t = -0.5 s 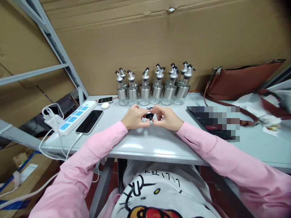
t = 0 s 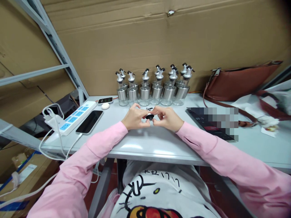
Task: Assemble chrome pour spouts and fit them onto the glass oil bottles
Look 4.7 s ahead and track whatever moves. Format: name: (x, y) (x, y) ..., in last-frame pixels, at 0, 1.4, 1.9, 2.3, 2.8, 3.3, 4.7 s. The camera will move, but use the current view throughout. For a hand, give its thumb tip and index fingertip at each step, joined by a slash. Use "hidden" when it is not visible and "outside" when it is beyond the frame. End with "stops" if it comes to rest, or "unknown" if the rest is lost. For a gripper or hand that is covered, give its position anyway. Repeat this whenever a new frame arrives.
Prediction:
left hand: (148, 120)/(145, 119) (147, 116)/(152, 110) (149, 116)/(154, 111) (148, 118)/(156, 115) (147, 120)/(155, 118) (146, 121)/(154, 121) (153, 122)/(156, 118)

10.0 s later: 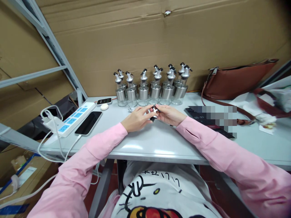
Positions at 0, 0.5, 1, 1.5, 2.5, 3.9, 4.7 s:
black spout lever cap: (155, 108) (155, 107) hidden hidden (153, 111) (149, 113) (147, 114)
left hand: (152, 121)/(155, 115) (151, 120)/(155, 115) (152, 121)/(155, 115) (151, 120)/(154, 114) (152, 120)/(154, 115) (150, 116)/(149, 114) (151, 118)/(149, 116)
right hand: (153, 105)/(152, 110) (155, 105)/(152, 110) (152, 109)/(151, 112) (152, 108)/(153, 111) (152, 110)/(153, 109) (150, 115)/(150, 112) (149, 117)/(149, 114)

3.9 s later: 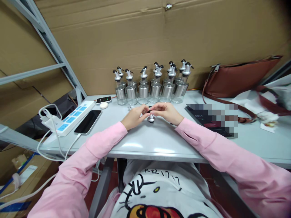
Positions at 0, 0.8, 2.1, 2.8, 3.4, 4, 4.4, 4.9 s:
chrome pour spout with black base: (151, 117) (151, 118) (150, 116) (151, 116) (151, 116) (154, 112) stops
right hand: (150, 113)/(150, 111) (149, 115)/(149, 112) (150, 112)/(147, 110) (151, 111)/(148, 110) (150, 112)/(148, 111) (149, 116)/(145, 107) (151, 114)/(148, 110) (151, 113)/(149, 113)

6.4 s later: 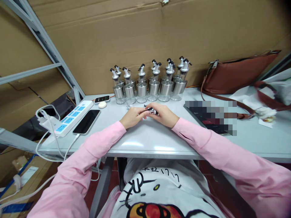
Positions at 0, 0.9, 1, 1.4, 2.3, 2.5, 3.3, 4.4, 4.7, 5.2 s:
left hand: (149, 112)/(146, 119) (148, 111)/(149, 112) (148, 111)/(149, 111) (148, 112)/(148, 113) (146, 114)/(148, 116) (147, 111)/(147, 115) (148, 111)/(148, 115) (150, 111)/(148, 115) (151, 112)/(150, 116) (154, 111)/(148, 114)
right hand: (146, 114)/(145, 111) (146, 112)/(149, 113) (146, 113)/(150, 113) (147, 115)/(149, 114) (147, 115)/(148, 113) (147, 114)/(148, 108) (147, 116)/(151, 104) (147, 115)/(151, 104) (148, 117)/(151, 105) (147, 119)/(155, 108)

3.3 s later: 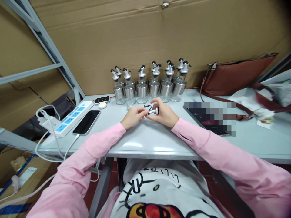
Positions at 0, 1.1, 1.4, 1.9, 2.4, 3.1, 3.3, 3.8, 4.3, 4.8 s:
black spout lever cap: (150, 110) (151, 110) (151, 111) (151, 114) (150, 119) (150, 114) (150, 114) (150, 116) (151, 117) (150, 115)
left hand: (148, 112)/(148, 116) (150, 112)/(148, 116) (151, 113)/(150, 117) (154, 112)/(148, 115) (156, 115)/(153, 123) (151, 113)/(150, 114) (152, 112)/(151, 113) (153, 110)/(153, 119) (154, 110)/(154, 126) (153, 108)/(155, 124)
right hand: (147, 116)/(151, 105) (147, 116)/(151, 105) (148, 118)/(151, 106) (147, 120)/(155, 109) (148, 122)/(154, 114) (148, 119)/(153, 111) (147, 119)/(153, 111) (148, 119)/(154, 111) (147, 121)/(152, 113) (148, 120)/(156, 111)

